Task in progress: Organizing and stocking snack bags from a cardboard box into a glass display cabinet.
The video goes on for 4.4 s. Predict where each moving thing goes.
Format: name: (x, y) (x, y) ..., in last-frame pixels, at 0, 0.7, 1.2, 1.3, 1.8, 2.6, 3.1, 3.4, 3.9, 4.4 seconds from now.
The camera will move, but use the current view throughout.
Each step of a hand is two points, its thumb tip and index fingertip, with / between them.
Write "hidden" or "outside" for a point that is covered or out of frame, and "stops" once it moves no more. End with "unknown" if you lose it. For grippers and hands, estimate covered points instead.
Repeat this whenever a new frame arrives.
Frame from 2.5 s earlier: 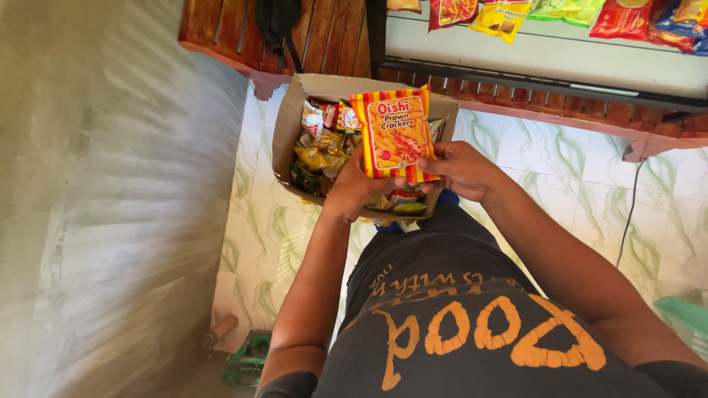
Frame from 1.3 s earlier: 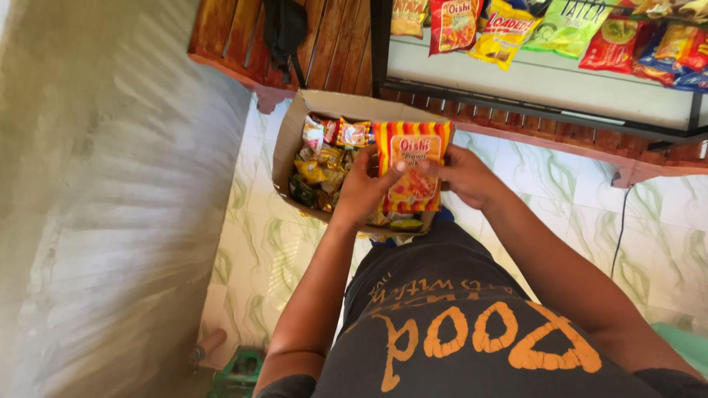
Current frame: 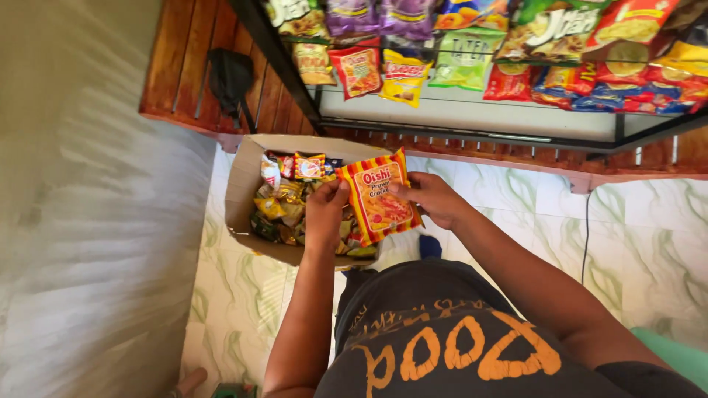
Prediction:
orange striped Oishi Prawn Crackers bag: (381, 197) (443, 184) (396, 172) (383, 168) (387, 100) outside outside outside outside outside
left hand: (342, 183)/(350, 182) (439, 200)/(424, 186) (386, 187)/(388, 183) (367, 180)/(371, 176) (365, 120)/(362, 108) outside outside outside outside outside
right hand: (394, 186)/(391, 185) (466, 175)/(454, 167) (426, 174)/(419, 169) (411, 167)/(404, 160) (415, 112)/(420, 105) outside outside outside outside outside

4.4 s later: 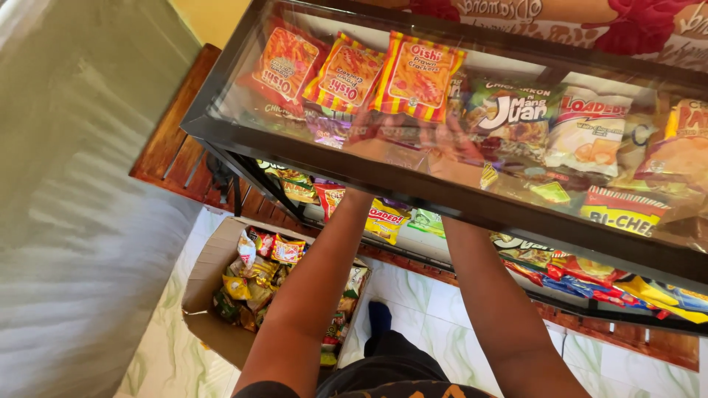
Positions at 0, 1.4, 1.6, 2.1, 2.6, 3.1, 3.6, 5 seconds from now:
orange striped Oishi Prawn Crackers bag: (418, 77) (400, 74) (400, 74) hidden hidden hidden hidden hidden
yellow Loaded snack bag: (236, 287) (236, 287) (236, 287) (236, 287) (236, 287) (235, 259) (227, 269) (325, 329)
left hand: (376, 131)/(373, 97) (354, 146)/(342, 119) (337, 171)/(336, 170) (247, 309)/(255, 305) (226, 309)/(230, 307) (238, 275)/(237, 272) (224, 278)/(220, 279) (316, 322)/(321, 305)
right hand: (444, 134)/(450, 116) (424, 145)/(436, 124) (445, 171)/(441, 153) (313, 286)/(313, 278) (268, 285)/(268, 280) (245, 269)/(239, 262) (242, 268)/(244, 265) (342, 319)/(344, 304)

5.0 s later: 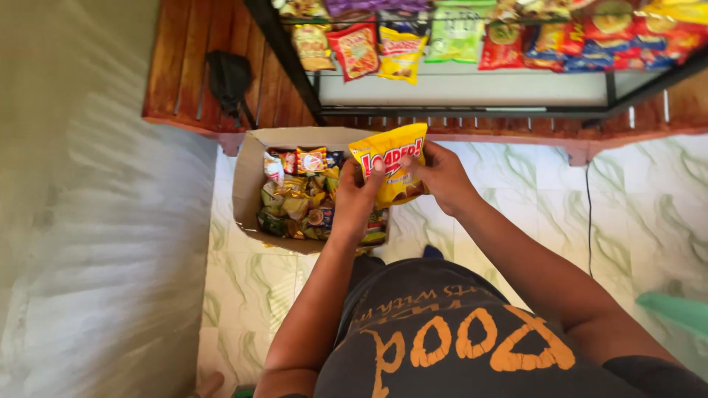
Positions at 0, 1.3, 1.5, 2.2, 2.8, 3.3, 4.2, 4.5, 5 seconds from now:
yellow Loaded snack bag: (391, 165) (475, 174) (476, 175) (482, 174) (484, 175) (471, 187) (447, 177) (443, 156) (399, 150)
left hand: (377, 163)/(375, 155) (475, 163)/(465, 151) (477, 163)/(468, 153) (480, 161)/(474, 153) (458, 157)/(460, 155) (441, 160)/(445, 169) (415, 149)/(419, 159) (400, 140)/(409, 143) (392, 182)/(385, 165)
right hand: (404, 158)/(400, 148) (490, 170)/(478, 166) (490, 171)/(478, 170) (506, 165)/(486, 161) (512, 161)/(498, 153) (506, 146)/(489, 164) (524, 121)/(489, 140) (460, 178)/(453, 169) (422, 172)/(411, 165)

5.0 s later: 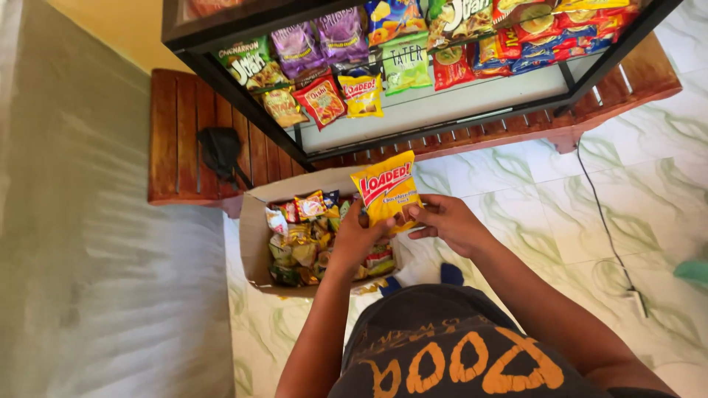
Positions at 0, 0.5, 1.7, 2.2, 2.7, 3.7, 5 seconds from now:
yellow Loaded snack bag: (389, 192) (390, 176) outside outside outside outside hidden
left hand: (390, 220)/(382, 205) (383, 214)/(376, 187) outside outside outside (351, 48)/(344, 41) (315, 238)/(313, 234)
right hand: (415, 207)/(405, 201) (416, 189)/(411, 185) outside outside outside (384, 14)/(372, 5) (338, 227)/(339, 221)

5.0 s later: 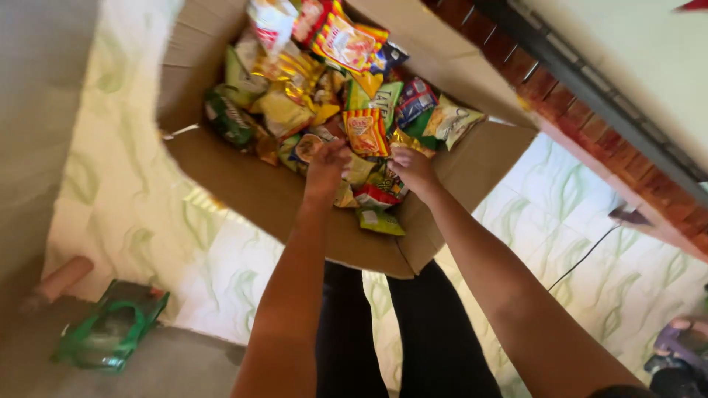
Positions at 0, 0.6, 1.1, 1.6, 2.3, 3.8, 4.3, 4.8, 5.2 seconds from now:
orange striped Oishi Prawn Crackers bag: (366, 132) (352, 139) (343, 219) outside outside outside outside outside outside
left hand: (346, 156)/(344, 143) (336, 141)/(330, 136) (338, 242)/(342, 211) outside outside outside outside outside outside
right hand: (389, 163)/(393, 149) (369, 151)/(370, 145) (358, 268)/(384, 207) outside outside outside outside outside outside

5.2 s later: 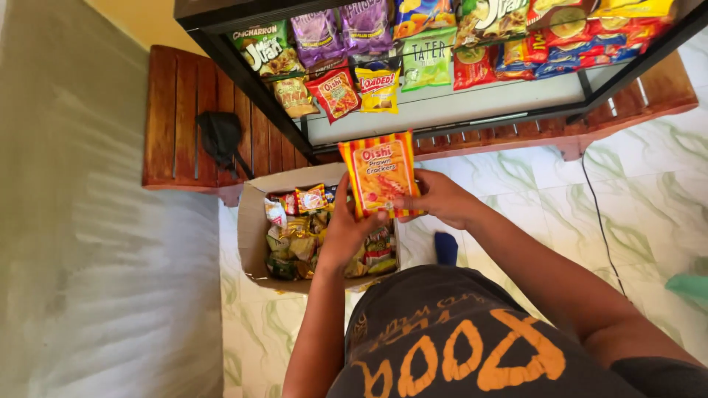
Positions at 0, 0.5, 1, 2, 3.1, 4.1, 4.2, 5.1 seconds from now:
orange striped Oishi Prawn Crackers bag: (381, 176) (330, 207) (377, 187) (500, 128) (491, 57) (490, 9) (466, 5) hidden
left hand: (384, 210)/(352, 168) (319, 246)/(314, 217) (361, 206)/(361, 191) (491, 151)/(474, 140) (481, 76)/(466, 69) (474, 20)/outside (453, 23)/outside outside
right hand: (397, 201)/(390, 180) (341, 225)/(339, 213) (396, 200)/(399, 193) (531, 134)/(523, 128) (510, 65)/(518, 59) (498, 21)/(499, 7) (477, 12)/outside outside

